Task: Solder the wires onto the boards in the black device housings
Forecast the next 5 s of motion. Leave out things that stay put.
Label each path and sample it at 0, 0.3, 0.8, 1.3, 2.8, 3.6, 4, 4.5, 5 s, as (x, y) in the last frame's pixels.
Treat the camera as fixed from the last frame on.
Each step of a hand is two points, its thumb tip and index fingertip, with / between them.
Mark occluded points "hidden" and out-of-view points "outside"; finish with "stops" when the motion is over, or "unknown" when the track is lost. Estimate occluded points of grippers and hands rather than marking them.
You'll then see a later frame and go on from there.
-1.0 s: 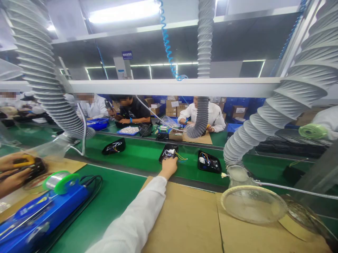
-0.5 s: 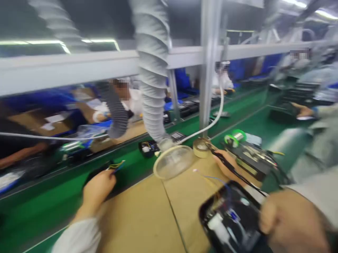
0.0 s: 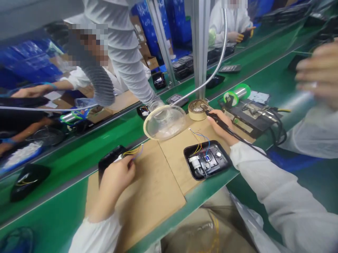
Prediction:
black device housing with wires: (112, 166) (129, 161) (134, 163) stops
left hand: (132, 162)/(133, 160) (154, 162)/(153, 153) (218, 159)/(216, 155) (214, 146)/(212, 150) (159, 160)/(170, 157) (148, 153)/(145, 157) (198, 145)/(209, 142) (200, 149)/(197, 151) (221, 153)/(219, 157)

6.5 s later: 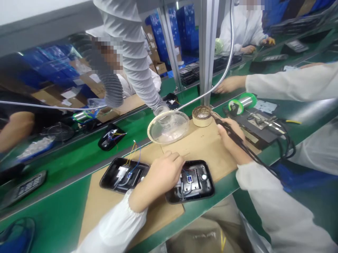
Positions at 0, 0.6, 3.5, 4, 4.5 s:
black soldering iron: (229, 131) (205, 178) hidden hidden (213, 186)
left hand: (181, 162)/(179, 167) (177, 163)/(179, 166) (175, 171)/(174, 179) stops
right hand: (219, 128)/(221, 122) (193, 174)/(196, 166) unknown

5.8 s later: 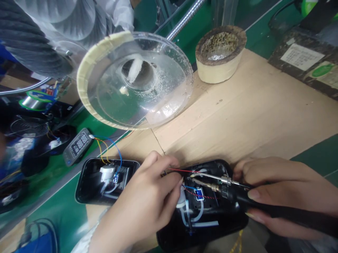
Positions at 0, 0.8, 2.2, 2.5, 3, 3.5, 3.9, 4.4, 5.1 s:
right hand: (251, 205)/(251, 203) (253, 205)/(251, 205) (245, 208)/(246, 202) (249, 208)/(250, 205) (252, 207)/(252, 205) (251, 205)/(250, 201) (254, 208)/(253, 202) (249, 209)/(250, 202) (247, 212)/(245, 202)

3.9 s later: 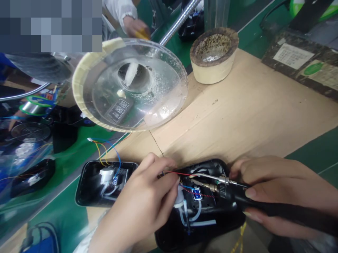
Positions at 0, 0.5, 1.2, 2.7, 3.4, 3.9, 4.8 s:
black soldering iron: (252, 199) (248, 198) (245, 197) (251, 198) (251, 198) (252, 198) (289, 211)
right hand: (250, 206)/(248, 200) (245, 207)/(245, 200) (243, 210)/(240, 200) (246, 204)/(247, 199) (247, 203)/(247, 200) (248, 201)/(246, 200) (271, 205)/(280, 208)

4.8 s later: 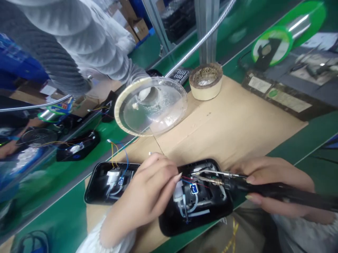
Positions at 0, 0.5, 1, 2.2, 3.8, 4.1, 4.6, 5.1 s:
black soldering iron: (256, 188) (281, 183) hidden (260, 177) hidden (253, 181) (251, 180) (255, 174)
left hand: (175, 176)/(182, 177) (185, 177)/(186, 175) (192, 171)/(195, 168) (191, 169)/(190, 176) (193, 171)/(193, 176) stops
right hand: (247, 189)/(247, 182) (264, 179)/(274, 176) unknown

